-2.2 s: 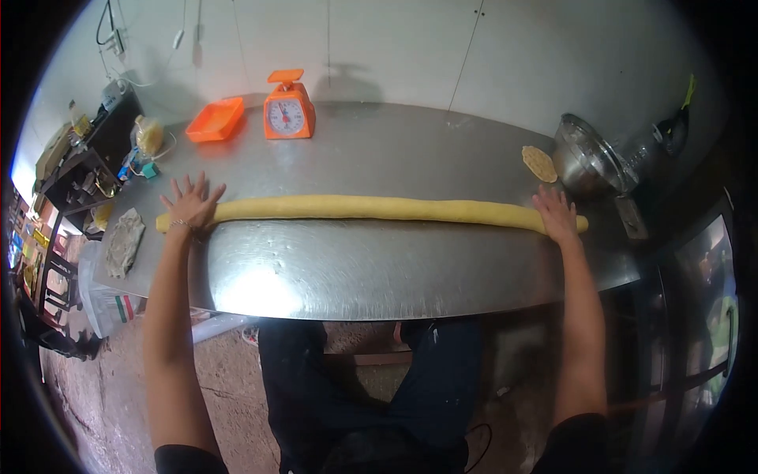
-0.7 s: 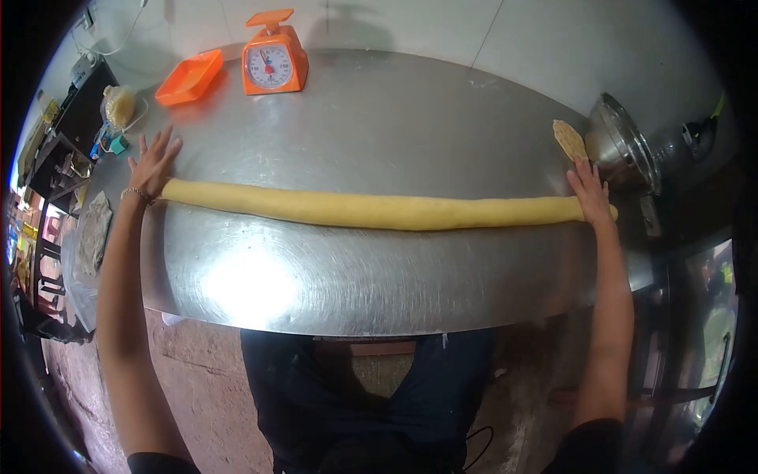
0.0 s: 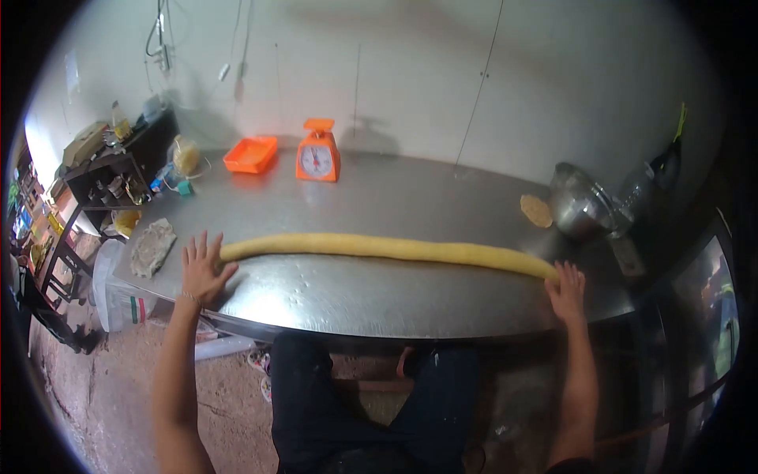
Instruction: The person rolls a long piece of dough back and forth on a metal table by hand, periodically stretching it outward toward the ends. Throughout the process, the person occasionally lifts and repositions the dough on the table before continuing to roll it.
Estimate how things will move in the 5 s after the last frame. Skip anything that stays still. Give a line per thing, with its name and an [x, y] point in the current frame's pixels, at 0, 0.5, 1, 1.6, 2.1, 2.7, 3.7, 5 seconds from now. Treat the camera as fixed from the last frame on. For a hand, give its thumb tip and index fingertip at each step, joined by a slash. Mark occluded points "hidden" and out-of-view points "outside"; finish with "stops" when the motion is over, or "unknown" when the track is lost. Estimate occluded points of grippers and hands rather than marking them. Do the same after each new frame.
long yellow dough roll: [385, 248] [379, 254] [383, 257] [386, 254] [394, 259] [404, 257] [396, 254] [389, 282]
left hand: [234, 268]/[218, 235] [234, 283]/[215, 246] [232, 224]/[227, 202] [221, 233]/[212, 212] [306, 211]/[292, 166] [427, 264]/[408, 235] [430, 241]/[402, 212] [433, 325]/[412, 273]
right hand: [546, 282]/[558, 262] [549, 297]/[563, 275] [547, 247]/[551, 234] [554, 265]/[559, 249] [525, 232]/[530, 205] [401, 259]/[405, 237] [399, 240]/[413, 219] [398, 314]/[420, 274]

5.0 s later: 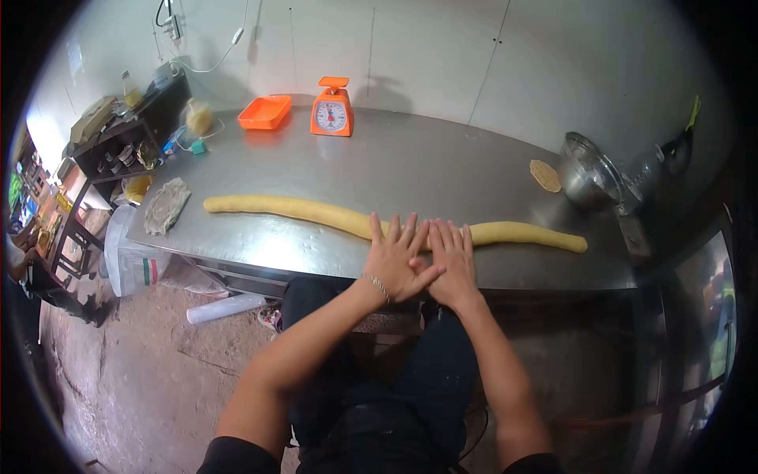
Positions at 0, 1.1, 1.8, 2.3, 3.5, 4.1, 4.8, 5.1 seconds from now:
long yellow dough roll: [400, 231] [410, 202] [412, 246] [412, 190] [409, 247] [405, 197] [413, 225] [413, 247]
left hand: [442, 272]/[424, 221] [435, 180]/[414, 161] [414, 300]/[409, 236] [395, 149]/[371, 115] [363, 281]/[350, 225] [356, 157]/[333, 132] [338, 235]/[319, 198] [325, 286]/[305, 228]
right hand: [409, 260]/[431, 223] [422, 179]/[433, 163] [440, 285]/[453, 239] [450, 161]/[468, 142] unknown

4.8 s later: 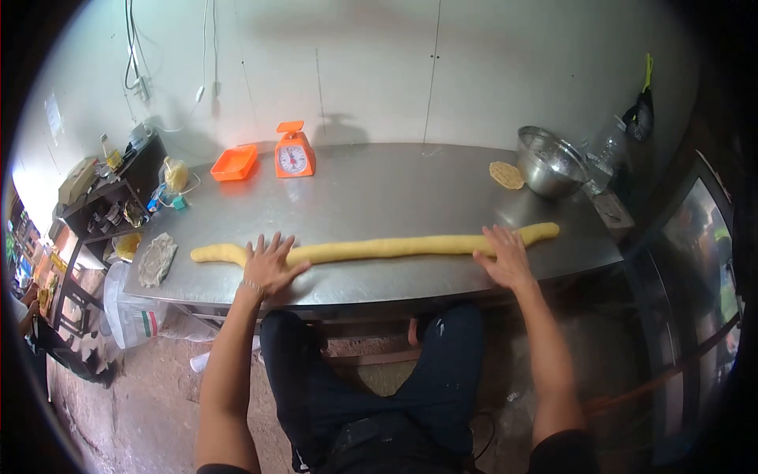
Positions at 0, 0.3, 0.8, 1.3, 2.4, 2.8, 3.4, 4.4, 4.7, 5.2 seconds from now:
long yellow dough roll: [379, 248] [382, 266] [374, 234] [372, 225] [367, 253] [366, 229] [373, 258] [361, 237] [359, 239] [360, 268]
left hand: [310, 267]/[290, 236] [304, 314]/[280, 264] [291, 222]/[272, 193] [281, 217]/[265, 201] [257, 250]/[240, 222] [254, 218]/[236, 204] [238, 302]/[219, 263] [221, 239]/[209, 225] [215, 284]/[200, 256] [209, 267]/[195, 244]
right hand: [474, 254]/[487, 228] [480, 281]/[498, 245] [468, 208]/[484, 190] [474, 202]/[486, 190] [503, 222]/[512, 208] [494, 202]/[506, 191] [526, 276]/[539, 247] [515, 218]/[526, 206] [531, 252]/[539, 229] [535, 238]/[542, 222]

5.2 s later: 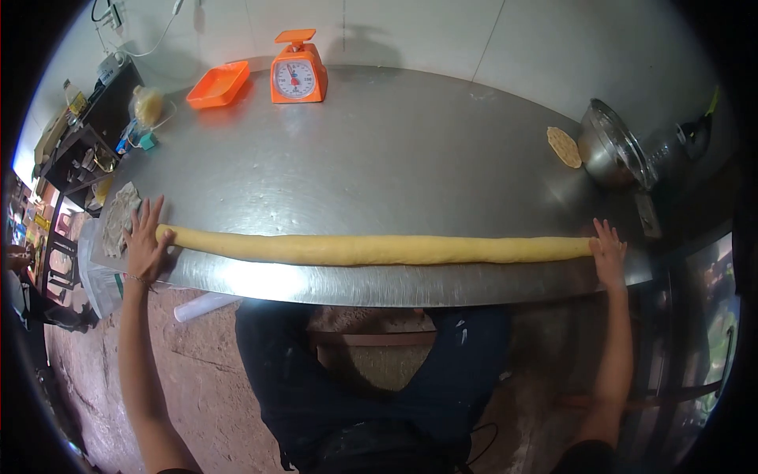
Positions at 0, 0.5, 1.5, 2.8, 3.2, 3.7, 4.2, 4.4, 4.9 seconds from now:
long yellow dough roll: [379, 250] [376, 246] [405, 208] [397, 228] [389, 181] [387, 181] [386, 235] [382, 228] [373, 172]
left hand: [175, 231]/[160, 198] [168, 175]/[163, 154] [452, 259]/[419, 175] [450, 311]/[420, 218] [446, 177]/[407, 130] [444, 181]/[400, 137] [444, 316]/[409, 222] [438, 311]/[412, 217] [413, 142]/[375, 117]
right hand: [589, 239]/[597, 220] [586, 196]/[595, 183] [388, 223]/[424, 166] [389, 275]/[435, 209] [392, 151]/[419, 131] [393, 156]/[416, 135] [387, 275]/[428, 212] [382, 271]/[430, 208] [393, 144]/[420, 129]

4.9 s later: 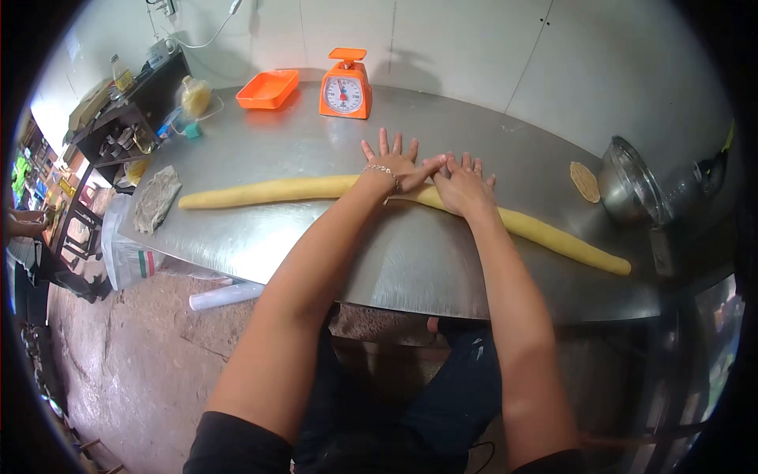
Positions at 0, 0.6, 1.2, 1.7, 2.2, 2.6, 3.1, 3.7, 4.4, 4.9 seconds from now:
long yellow dough roll: [409, 190] [424, 239] [387, 205] [392, 209] [391, 259] [378, 217] [393, 213] [376, 257] [378, 204] [365, 245]
left hand: [448, 166]/[414, 139] [439, 273]/[417, 210] [423, 203]/[397, 151] [408, 197]/[379, 165] [381, 315]/[369, 245] [384, 212]/[363, 159] [370, 198]/[342, 164] [347, 317]/[323, 237] [330, 154]/[301, 135] [296, 283]/[267, 223]
right hand: [430, 166]/[455, 154] [429, 253]/[452, 217] [426, 201]/[450, 182] [423, 202]/[446, 183] [417, 308]/[452, 254] [414, 234]/[446, 198] [414, 211]/[443, 187] [412, 304]/[450, 249] [411, 194]/[445, 176] [417, 263]/[449, 225]

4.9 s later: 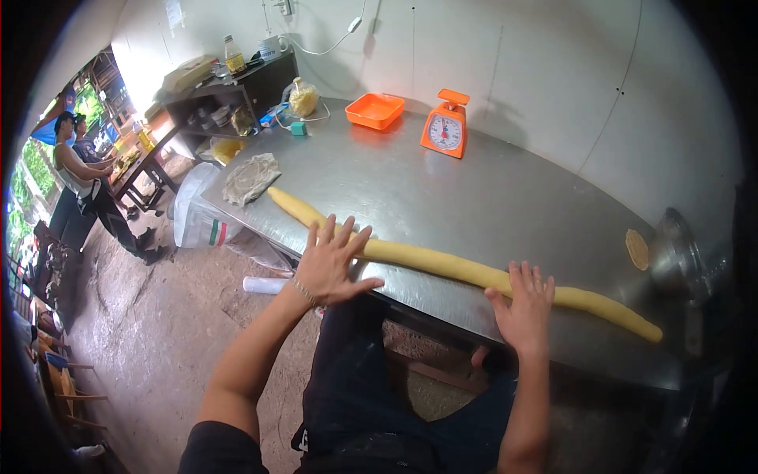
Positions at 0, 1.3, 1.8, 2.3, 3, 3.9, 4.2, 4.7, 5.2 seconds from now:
long yellow dough roll: [448, 265] [439, 259] [428, 256] [417, 250] [422, 252] [442, 258] [449, 266] [420, 249] [438, 256]
crumpled gray-white cloth: [250, 179] [250, 179] [230, 192] [259, 311] hidden hidden hidden hidden hidden
left hand: [380, 284]/[366, 227] [308, 213]/[300, 181] [218, 209]/[215, 208] [255, 305]/[253, 309] [347, 329]/[342, 309] [361, 187]/[344, 171] [324, 241]/[318, 204] [337, 172]/[333, 136] [311, 190]/[307, 160]

